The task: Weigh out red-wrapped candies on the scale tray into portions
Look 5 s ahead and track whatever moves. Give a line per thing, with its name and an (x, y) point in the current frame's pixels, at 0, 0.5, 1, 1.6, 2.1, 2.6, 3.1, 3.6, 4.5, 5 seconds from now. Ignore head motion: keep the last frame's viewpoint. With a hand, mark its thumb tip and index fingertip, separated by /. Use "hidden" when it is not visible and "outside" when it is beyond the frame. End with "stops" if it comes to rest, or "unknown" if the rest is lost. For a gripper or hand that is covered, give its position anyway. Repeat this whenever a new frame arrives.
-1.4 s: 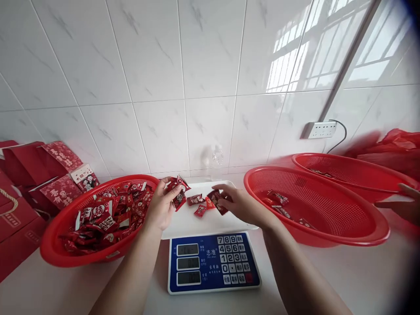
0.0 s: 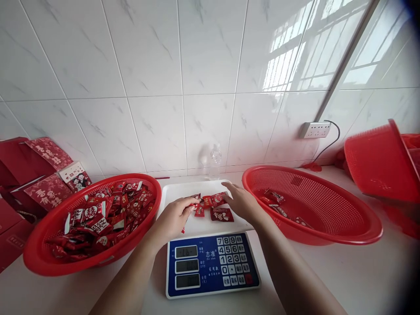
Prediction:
handful of red-wrapped candies: (192, 208) (188, 209) (193, 215) (198, 216) stops
small bright red wrapped candy: hidden hidden hidden (219, 199) (224, 197) (260, 167) (269, 184) (267, 185) stops
left hand: (195, 206)/(202, 202) (195, 206)/(196, 202) (190, 208)/(196, 200) (195, 211)/(200, 208) (195, 213)/(199, 210) (134, 197)/(137, 199) (118, 248)/(132, 229) (121, 230)/(124, 211) (131, 233)/(129, 232) (120, 209)/(117, 206)
right hand: (224, 194)/(220, 184) (209, 199)/(204, 200) (218, 196)/(213, 195) (223, 196)/(218, 198) (226, 192)/(220, 194) (259, 163)/(258, 165) stops

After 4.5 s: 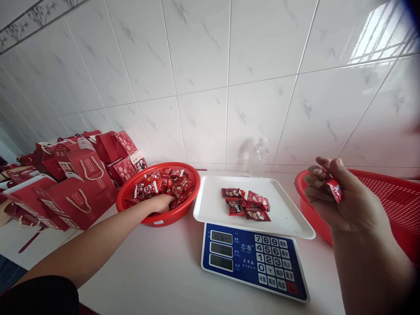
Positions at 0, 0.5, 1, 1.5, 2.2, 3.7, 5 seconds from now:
small bright red wrapped candy: (333, 188) (335, 188) (333, 188) (334, 188) (342, 188) (323, 190) (256, 186)
red and white wrapped candy: hidden hidden (168, 181) (227, 187) (244, 191) stops
left hand: (174, 208)/(174, 207) (169, 187)/(166, 184) (173, 184)/(171, 182) (219, 181)/(219, 176) (218, 178)/(218, 173) (200, 185)/(197, 183) (272, 193)/(274, 188)
right hand: (326, 156)/(321, 162) (328, 156)/(323, 161) (327, 158)/(319, 162) (334, 157)/(321, 160) (344, 154)/(328, 157) (325, 156)/(313, 160) (261, 176)/(248, 175)

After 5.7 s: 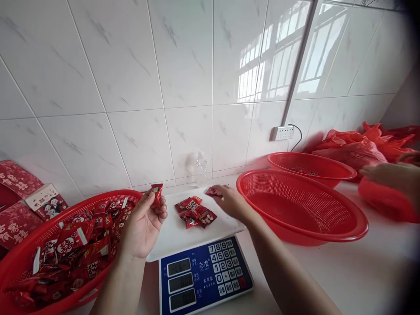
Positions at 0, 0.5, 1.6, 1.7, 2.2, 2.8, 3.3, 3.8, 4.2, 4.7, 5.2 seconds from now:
small bright red wrapped candy: (156, 194) (158, 198) (163, 200) (164, 201) (164, 200) (164, 200) (154, 199) (146, 200) (150, 203) (169, 200) (183, 206)
bunch of red-wrapped candies: (197, 216) (197, 216) (197, 216) (190, 224) (198, 215) (304, 212) stops
bunch of small red candies: hidden hidden (187, 207) (187, 207) (187, 207) (187, 207) (187, 207) (175, 215) (187, 205) (267, 205) (267, 205)
left hand: (155, 193)/(157, 193) (156, 195)/(158, 197) (164, 195)/(163, 198) (165, 195)/(163, 197) (166, 196)/(164, 198) (166, 196)/(165, 197) (156, 194)/(156, 195) (148, 194)/(152, 192) (153, 197)/(155, 195) (171, 203)/(176, 195) (184, 207)/(186, 204)
right hand: (216, 196)/(210, 191) (208, 224)/(198, 202) (183, 236)/(178, 217) (187, 239)/(181, 227) (199, 219)/(192, 223) (254, 185)/(251, 177) (188, 228)/(185, 203) (173, 221)/(170, 212) (186, 208)/(187, 205) (247, 189)/(247, 186) (186, 199)/(187, 205)

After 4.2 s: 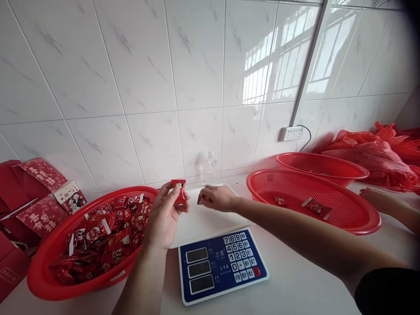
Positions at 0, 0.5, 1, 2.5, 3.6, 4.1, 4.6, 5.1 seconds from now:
small bright red wrapped candy: (178, 192) (193, 191) (205, 197) (208, 201) (215, 201) stops
bunch of small red candies: (204, 199) (278, 201) stops
handful of red patterned candies: hidden hidden hidden hidden hidden (124, 233) (137, 237) (116, 224)
left hand: (180, 187)/(180, 186) (194, 194)/(196, 188) (205, 198)/(205, 196) (204, 200)/(201, 208) (127, 262)/(131, 245) (133, 241)/(131, 237) (145, 245)/(149, 237) (121, 236)/(122, 229)
right hand: (201, 203)/(201, 200) (259, 186)/(258, 183) (208, 190)/(207, 196) (212, 196)/(213, 205) (216, 209)/(209, 202) stops

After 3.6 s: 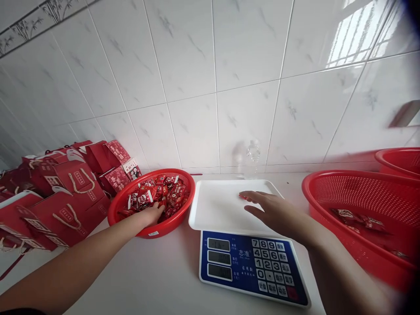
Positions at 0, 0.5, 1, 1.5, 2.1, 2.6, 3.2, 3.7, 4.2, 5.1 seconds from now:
handful of red patterned candies: hidden (159, 203) (168, 209) (154, 195) (141, 188) (204, 196) (200, 189) (204, 191) (211, 196) (217, 196)
red candy packet with white print: hidden hidden hidden hidden hidden (223, 195) (229, 201) (231, 194) stops
left hand: (161, 225)/(166, 214) (165, 212)/(165, 208) (174, 217)/(178, 212) (157, 205)/(158, 200) (149, 195)/(150, 189) (214, 194)/(211, 185) (202, 177)/(197, 178) (207, 179)/(204, 178) (218, 183)/(215, 185) (225, 196)/(221, 195)
right hand: (246, 205)/(240, 196) (249, 205)/(241, 196) (247, 207)/(240, 197) (247, 206)/(240, 197) (246, 205)/(239, 196) (229, 196)/(225, 192) (248, 191)/(242, 187) (233, 206)/(228, 194) (225, 211)/(222, 196) (237, 212)/(223, 204)

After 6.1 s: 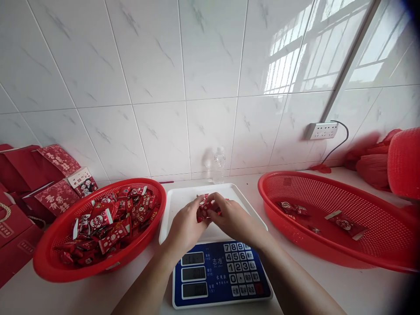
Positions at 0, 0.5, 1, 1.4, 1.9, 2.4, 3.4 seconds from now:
handful of red patterned candies: (203, 210) (202, 217) (209, 218) stops
left hand: (211, 218)/(210, 197) (184, 187)/(182, 192) (194, 193)/(194, 191) (215, 228)/(218, 229) (208, 224)/(206, 214) (209, 224)/(207, 202) (206, 218)/(205, 206)
right hand: (211, 211)/(206, 207) (207, 224)/(203, 217) (217, 205)/(211, 206) (219, 207)/(212, 211) (230, 214)/(223, 210) (216, 219)/(202, 213) (227, 204)/(218, 196)

